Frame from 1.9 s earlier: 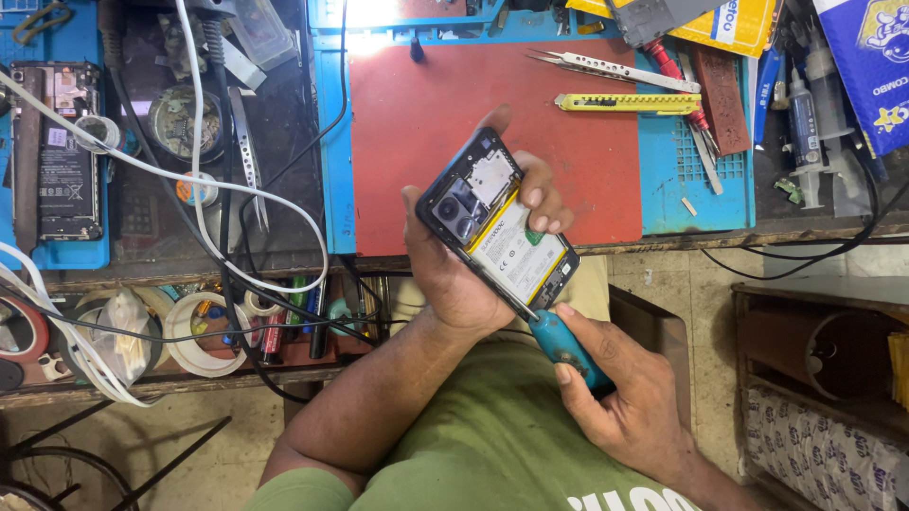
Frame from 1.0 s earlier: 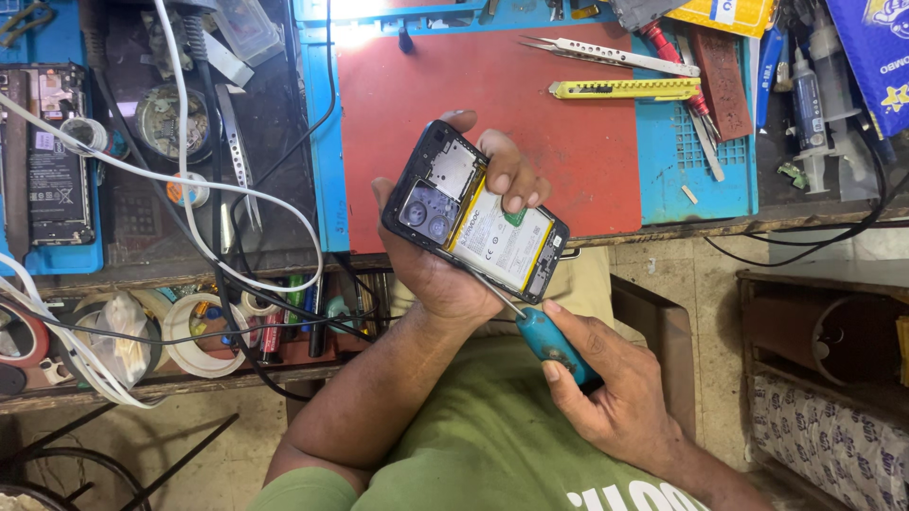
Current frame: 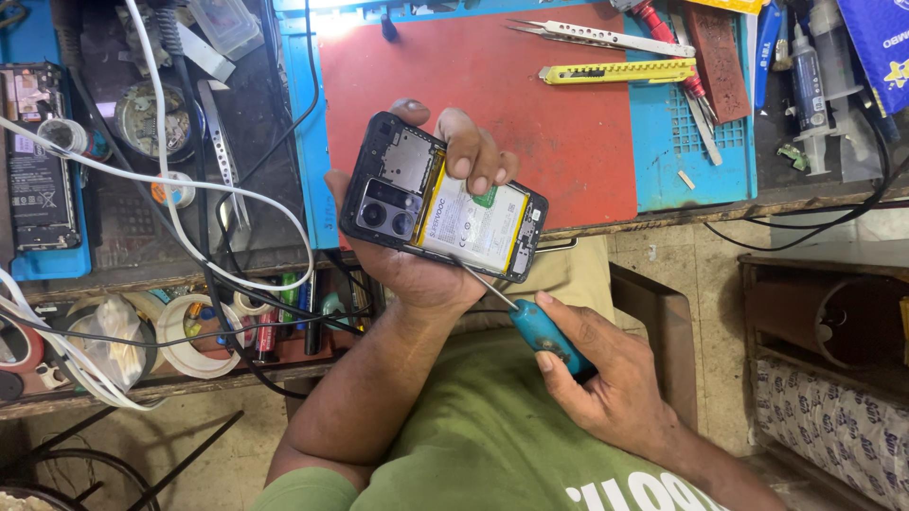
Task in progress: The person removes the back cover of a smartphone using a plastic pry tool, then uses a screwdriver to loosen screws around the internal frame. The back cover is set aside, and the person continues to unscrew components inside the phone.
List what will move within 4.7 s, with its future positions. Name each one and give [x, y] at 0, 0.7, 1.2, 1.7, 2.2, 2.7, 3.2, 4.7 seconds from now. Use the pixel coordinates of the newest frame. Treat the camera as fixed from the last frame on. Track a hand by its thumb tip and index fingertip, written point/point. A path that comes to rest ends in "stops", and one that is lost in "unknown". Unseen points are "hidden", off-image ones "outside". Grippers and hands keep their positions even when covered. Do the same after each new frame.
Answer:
teal electric screwdriver tool: [544, 334] [548, 335] [532, 325] [525, 317] [515, 312] [507, 309] stops
left hand: [323, 178]/[426, 135] [321, 178]/[422, 130] [328, 175]/[433, 137] [340, 173]/[444, 138] [339, 172]/[446, 139] [346, 171]/[450, 138] [347, 170]/[453, 138] [346, 163]/[454, 139]
right hand: [543, 358]/[543, 294] [547, 358]/[549, 297] [531, 348]/[530, 285] [524, 341]/[524, 277] [517, 338]/[514, 273] [510, 335]/[506, 268] [504, 337]/[499, 266] [505, 332]/[498, 264]

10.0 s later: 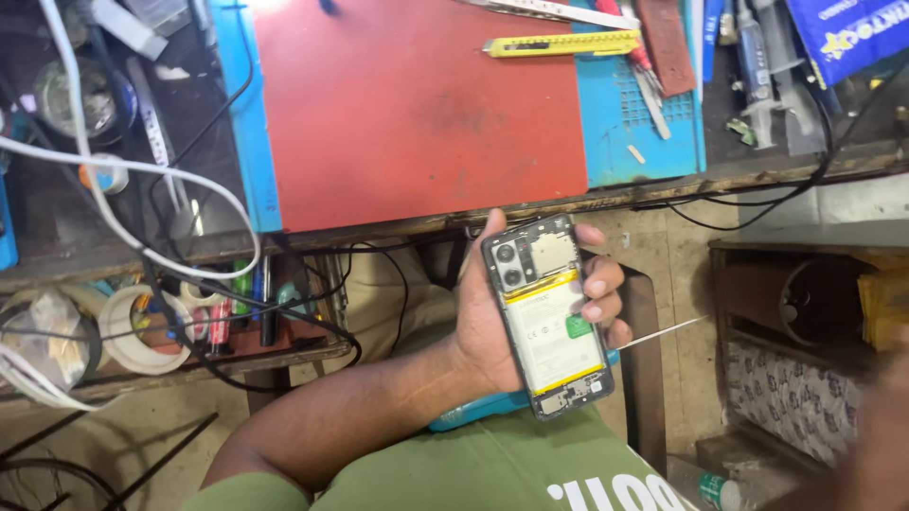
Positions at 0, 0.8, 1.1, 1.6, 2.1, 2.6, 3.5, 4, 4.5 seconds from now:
opened smartphone with exposed battery: [547, 315] [475, 243] [438, 208] [454, 206] stops
teal electric screwdriver tool: [500, 403] [568, 335] [624, 282] [471, 314] [454, 316] [444, 312] [455, 316] stops
left hand: [489, 210]/[584, 248] [380, 153]/[502, 167] [327, 122]/[454, 117] [366, 137]/[488, 144] [367, 137]/[488, 147] stops
right hand: [830, 354]/[835, 334] [579, 351]/[574, 303] [690, 302]/[680, 220] [528, 345]/[526, 275] [521, 346]/[516, 273] stops

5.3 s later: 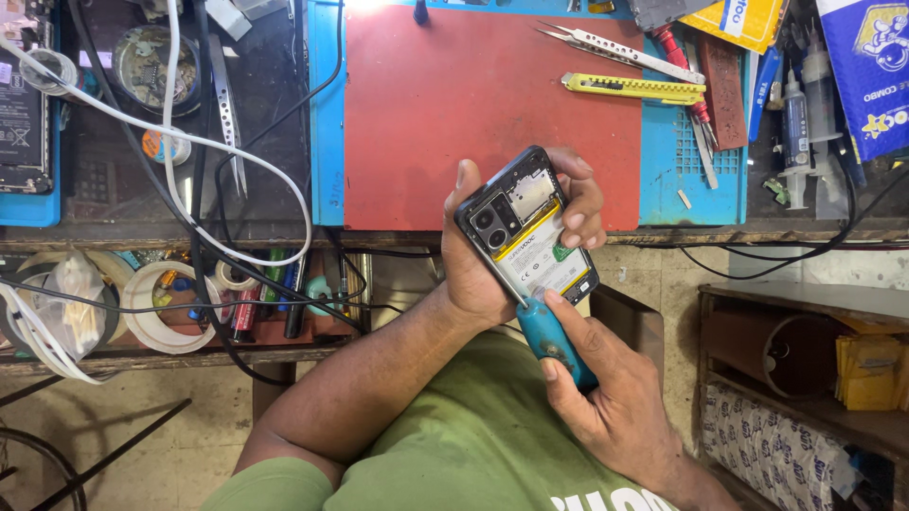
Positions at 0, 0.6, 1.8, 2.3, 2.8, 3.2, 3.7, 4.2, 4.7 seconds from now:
opened smartphone with exposed battery: [525, 233] [528, 233] [554, 155] [547, 156] [541, 146] [540, 148] [539, 147] [540, 148] [543, 156]
teal electric screwdriver tool: [548, 338] [550, 340] [576, 338] [562, 327] [544, 330] [537, 327] [543, 328] [534, 322] [528, 316]
left hand: [456, 158]/[573, 188] [459, 164]/[578, 192] [457, 142]/[550, 107] [456, 139]/[552, 103] [447, 157]/[535, 89] [443, 162]/[535, 94] [444, 162]/[534, 91] [449, 145]/[543, 79] [458, 156]/[557, 89]
right hand: [550, 367]/[553, 297] [550, 367]/[553, 294] [578, 355]/[592, 296] [556, 347]/[568, 291] [538, 352]/[547, 293] [531, 350]/[541, 288] [534, 352]/[548, 291] [528, 346]/[539, 284] [523, 343]/[533, 279]

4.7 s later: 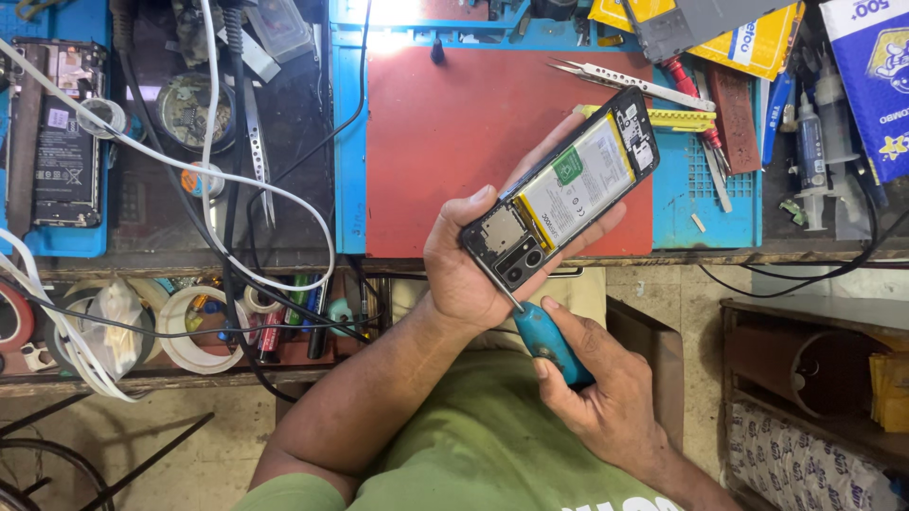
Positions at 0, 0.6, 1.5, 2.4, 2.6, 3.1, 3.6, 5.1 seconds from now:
opened smartphone with exposed battery: [560, 190] [468, 155] [461, 163] [465, 165] [468, 164] [477, 168] [492, 182] [507, 181]
teal electric screwdriver tool: [547, 341] [569, 362] [555, 368] [547, 357] [545, 353] [546, 341] [549, 328] [540, 305]
left hand: [478, 194]/[572, 125] [406, 177]/[467, 96] [399, 195]/[397, 78] [397, 191]/[445, 81] [393, 188]/[424, 74] [401, 183]/[464, 75] [420, 188]/[482, 85] [437, 184]/[488, 71]
right hand: [542, 367]/[552, 304] [565, 388]/[572, 326] [552, 394]/[557, 330] [544, 386]/[548, 320] [541, 380]/[544, 314] [542, 367]/[544, 300] [544, 357]/[548, 287] [535, 333]/[546, 257]

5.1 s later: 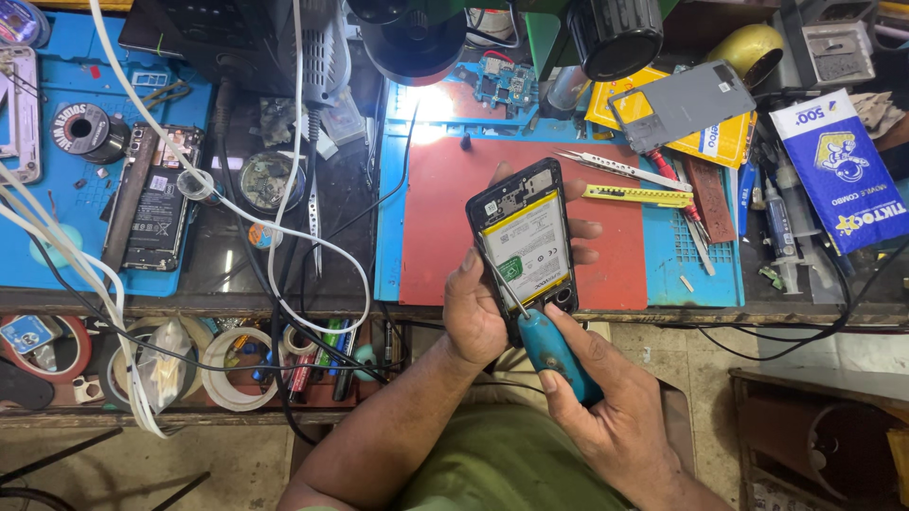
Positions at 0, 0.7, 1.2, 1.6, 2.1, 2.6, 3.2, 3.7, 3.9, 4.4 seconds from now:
opened smartphone with exposed battery: [524, 244] [523, 246] [520, 244] [527, 249] [537, 255] [540, 257] [566, 263] [594, 230] [583, 222] [581, 230]
teal electric screwdriver tool: [551, 352] [548, 352] [547, 353] [552, 350] [560, 345] [566, 338] [636, 365] [615, 375] [586, 387] [579, 388]
left hand: [470, 245]/[509, 161] [471, 248]/[511, 163] [468, 246]/[506, 159] [472, 249]/[516, 166] [483, 256]/[528, 170] [486, 258]/[535, 174] [460, 249]/[556, 177] [500, 228]/[551, 216] [489, 235]/[549, 201] [490, 232]/[556, 199]
right hand: [547, 377]/[556, 310] [542, 376]/[553, 312] [540, 376]/[549, 313] [546, 375]/[556, 308] [555, 369]/[565, 303] [563, 363]/[573, 297] [681, 343]/[617, 309] [612, 388]/[627, 332] [579, 405]/[590, 351] [572, 409]/[582, 353]

